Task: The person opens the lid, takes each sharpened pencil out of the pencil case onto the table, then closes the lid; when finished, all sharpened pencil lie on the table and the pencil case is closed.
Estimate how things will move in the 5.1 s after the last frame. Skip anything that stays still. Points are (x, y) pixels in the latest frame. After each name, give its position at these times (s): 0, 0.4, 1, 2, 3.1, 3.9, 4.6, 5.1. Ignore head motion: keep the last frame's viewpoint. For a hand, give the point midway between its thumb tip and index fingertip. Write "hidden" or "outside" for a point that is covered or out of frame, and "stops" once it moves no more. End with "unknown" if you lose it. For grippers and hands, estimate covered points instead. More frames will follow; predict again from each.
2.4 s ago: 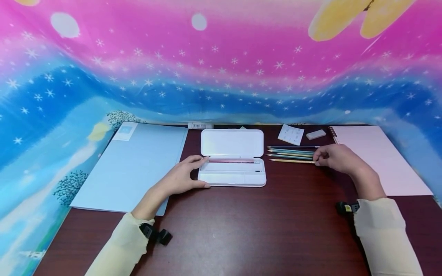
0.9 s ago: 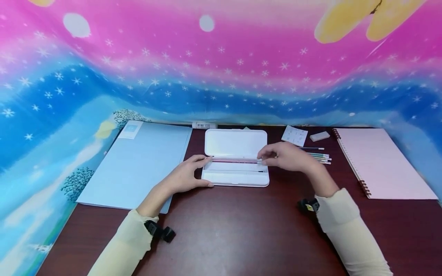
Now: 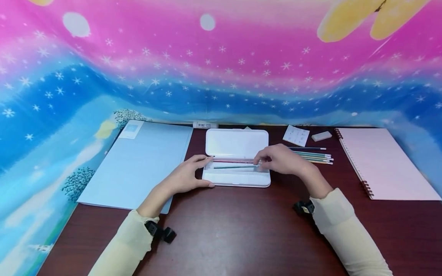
light blue pencil with dark end: (239, 167) (256, 161) (293, 157) (306, 161) hidden (310, 165) stops
pink pencil: (235, 162) (235, 162) (235, 162) (235, 162) (235, 162) (235, 162) (240, 172) (254, 161)
right hand: (253, 167) (276, 159) (305, 158) (321, 163) (283, 157) (244, 168) (247, 173) (265, 163)

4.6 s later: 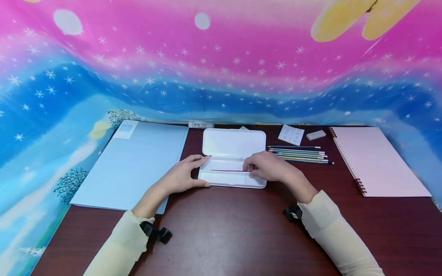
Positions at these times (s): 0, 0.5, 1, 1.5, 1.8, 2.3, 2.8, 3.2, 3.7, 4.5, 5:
pink pencil: (235, 171) (250, 160) (279, 158) (287, 160) (291, 163) (298, 165) (302, 164) (312, 163) stops
right hand: (243, 172) (261, 162) (287, 161) (298, 161) (302, 163) (306, 163) (310, 162) (305, 160) (272, 145) (255, 133) (248, 154)

